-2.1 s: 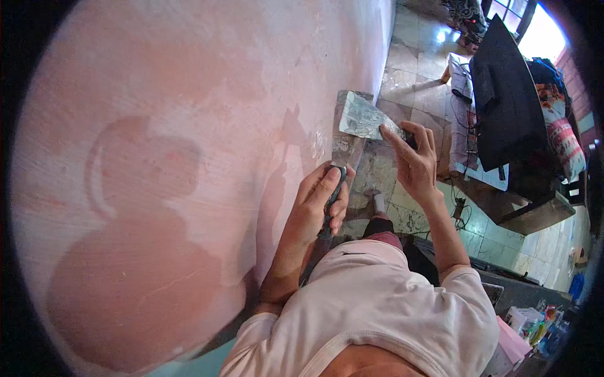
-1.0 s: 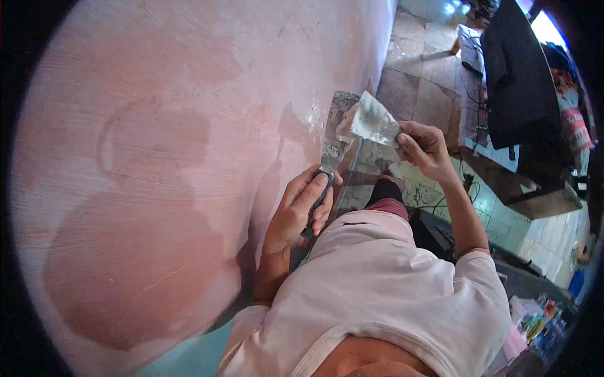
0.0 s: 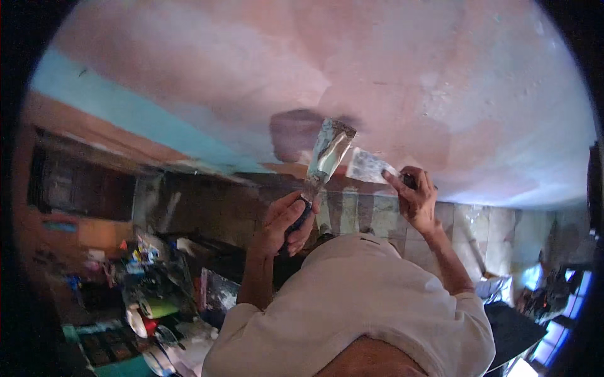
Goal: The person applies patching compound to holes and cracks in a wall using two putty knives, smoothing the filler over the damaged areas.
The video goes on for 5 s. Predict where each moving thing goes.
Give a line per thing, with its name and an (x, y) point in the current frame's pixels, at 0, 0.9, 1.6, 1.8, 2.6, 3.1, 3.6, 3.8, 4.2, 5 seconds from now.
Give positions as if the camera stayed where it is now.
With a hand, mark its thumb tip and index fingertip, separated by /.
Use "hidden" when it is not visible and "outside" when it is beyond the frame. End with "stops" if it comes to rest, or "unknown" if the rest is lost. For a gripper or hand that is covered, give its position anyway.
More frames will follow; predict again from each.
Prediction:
narrow putty knife with black handle: (313, 185) (234, 222) (246, 209) (236, 215) (225, 214) (232, 213) (249, 224) (252, 221) (259, 221) (265, 208)
wide putty knife with black handle: (387, 175) (278, 168) (316, 141) (278, 153) (249, 157) (258, 164) (277, 196) (281, 197) (285, 209) (206, 50)
left hand: (296, 195)/(315, 204) (231, 230)/(245, 224) (245, 220)/(254, 210) (233, 225)/(244, 214) (224, 223)/(234, 214) (229, 222)/(242, 216) (247, 228)/(257, 226) (250, 226)/(260, 224) (257, 225)/(267, 224) (261, 215)/(270, 214)
right hand: (402, 187)/(386, 172) (289, 174)/(274, 170) (329, 157)/(315, 135) (289, 165)/(277, 148) (265, 161)/(239, 149) (270, 175)/(254, 156) (291, 206)/(277, 188) (293, 208)/(280, 192) (297, 218)/(286, 203) (208, 86)/(218, 36)

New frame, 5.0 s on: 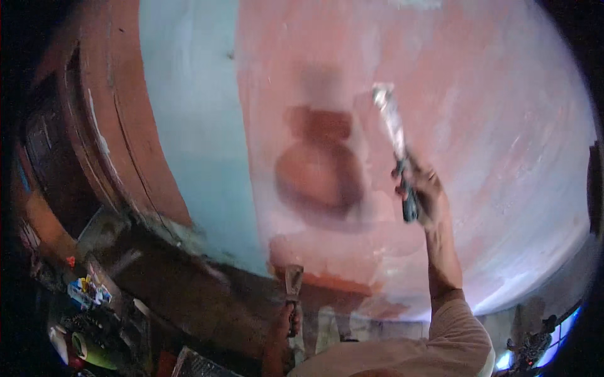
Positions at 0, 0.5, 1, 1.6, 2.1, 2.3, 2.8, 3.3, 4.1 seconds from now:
narrow putty knife with black handle: (293, 298) (282, 290) (295, 288) (316, 184) (338, 109) (338, 89) (334, 90) (341, 95) (340, 97)
wide putty knife with black handle: (398, 151) (448, 19) (433, 4) (415, 48) outside outside outside outside outside
left hand: (289, 304)/(296, 304) (281, 292)/(287, 291) (293, 289)/(299, 288) (311, 194)/(321, 186) (330, 113)/(346, 108) (333, 96)/(348, 87) (339, 101)/(345, 91) (349, 104)/(352, 101) (348, 107)/(348, 100)
right hand: (408, 173)/(395, 145) (450, 33)/(450, 11) (446, 19)/outside (429, 75)/(419, 41) (475, 1)/outside outside outside outside outside

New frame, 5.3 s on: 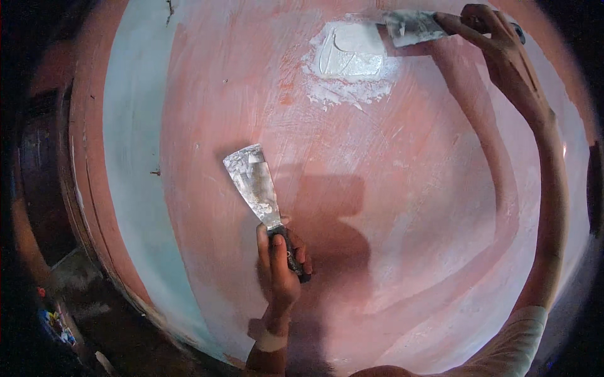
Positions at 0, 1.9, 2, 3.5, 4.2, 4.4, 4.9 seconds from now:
narrow putty knife with black handle: (270, 217) (264, 218) (265, 218) (312, 307) (297, 315) (283, 314) (270, 325)
wide putty knife with black handle: (447, 25) (435, 80) (440, 80) (373, 254) (363, 265) (398, 282) (363, 294)
left hand: (274, 231)/(286, 223) (271, 231)/(280, 218) (272, 231)/(280, 218) (292, 312)/(318, 315) (278, 320)/(304, 316) (265, 320)/(291, 317) (256, 330)/(283, 329)
right hand: (479, 42)/(441, 20) (455, 110)/(437, 82) (463, 112)/(442, 83) (390, 269)/(368, 263) (381, 283)/(364, 273) (404, 288)/(395, 277) (376, 296)/(363, 280)

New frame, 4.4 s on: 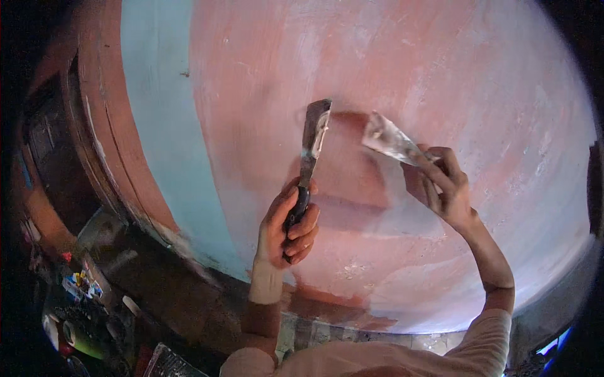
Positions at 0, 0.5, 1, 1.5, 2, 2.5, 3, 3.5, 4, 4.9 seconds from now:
narrow putty knife with black handle: (306, 178) (292, 188) (305, 192) (299, 198) (310, 205) (303, 203) (285, 201) (291, 205) (282, 212) (273, 222)
wide putty knife with black handle: (415, 156) (383, 170) (372, 169) (377, 171) (365, 183) (372, 173) (396, 183) (403, 149) (377, 165) (331, 216)
left hand: (288, 186)/(313, 182) (279, 195)/(305, 194) (290, 198)/(314, 198) (279, 205)/(304, 209) (292, 208)/(315, 212) (285, 207)/(307, 209) (268, 207)/(292, 210) (283, 213)/(299, 210) (277, 220)/(292, 218) (266, 227)/(282, 225)
right hand: (421, 167)/(412, 147) (395, 171)/(383, 157) (386, 188)/(369, 171) (394, 188)/(375, 173) (378, 178)/(362, 180) (383, 182)/(372, 165) (401, 192)/(397, 173) (416, 153)/(406, 131) (385, 173)/(378, 146) (344, 226)/(335, 205)

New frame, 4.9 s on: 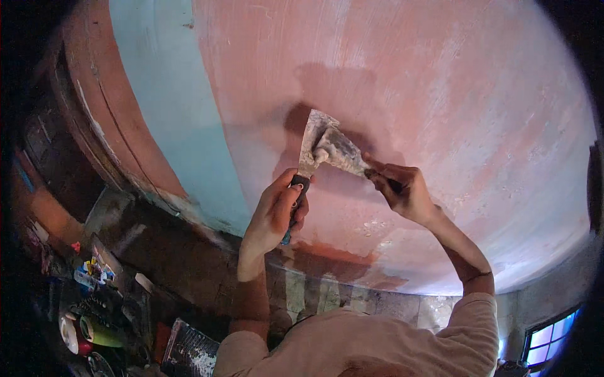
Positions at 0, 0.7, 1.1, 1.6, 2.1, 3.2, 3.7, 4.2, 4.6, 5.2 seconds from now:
narrow putty knife with black handle: (303, 174) (284, 192) (284, 194) (279, 184) (295, 141) (370, 46) (334, 40) (246, 49) (239, 55) (235, 68)
wide putty knife with black handle: (362, 168) (398, 143) (377, 160) (383, 173) (500, 32) (446, 36) (460, 74) hidden hidden hidden
left hand: (297, 180)/(312, 177) (273, 203)/(294, 198) (278, 205)/(295, 200) (274, 195)/(291, 192) (284, 147)/(307, 142) (360, 42)/(387, 49) (320, 42)/(351, 43) (240, 54)/(254, 45) (235, 61)/(249, 48) (234, 78)/(247, 63)
right hand: (376, 179)/(367, 156) (407, 163)/(394, 129) (386, 171)/(379, 143) (396, 187)/(381, 156) (511, 52)/(505, 23) (460, 68)/(446, 35) (480, 102)/(464, 75) unknown

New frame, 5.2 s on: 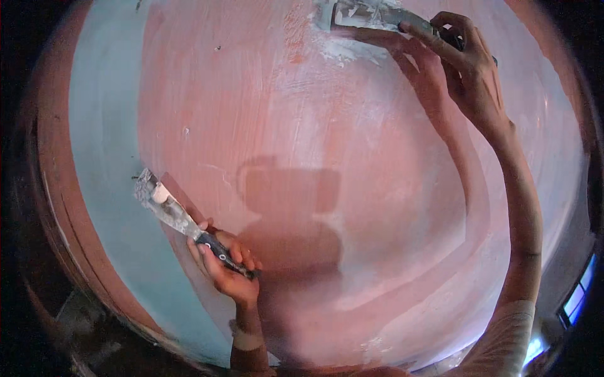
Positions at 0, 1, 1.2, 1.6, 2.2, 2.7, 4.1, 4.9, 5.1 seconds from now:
wide putty knife with black handle: (410, 23) (448, 43) (420, 26) (429, 38) (424, 31) (466, 35) (490, 59) (496, 66) (477, 112)
left hand: (197, 244)/(207, 222) (200, 246)/(203, 221) (203, 242)/(205, 219) (201, 242)/(215, 222) (201, 241)/(214, 220) (199, 244)/(208, 224) (223, 254)/(205, 225) (227, 267)/(202, 239) (206, 252)/(198, 225)
right hand: (447, 48)/(409, 23) (467, 67)/(446, 42) (450, 53)/(424, 27) (448, 64)/(434, 39) (441, 53)/(419, 32) (469, 57)/(462, 27) (493, 73)/(488, 49) (499, 82)/(495, 61) (479, 126)/(476, 102)

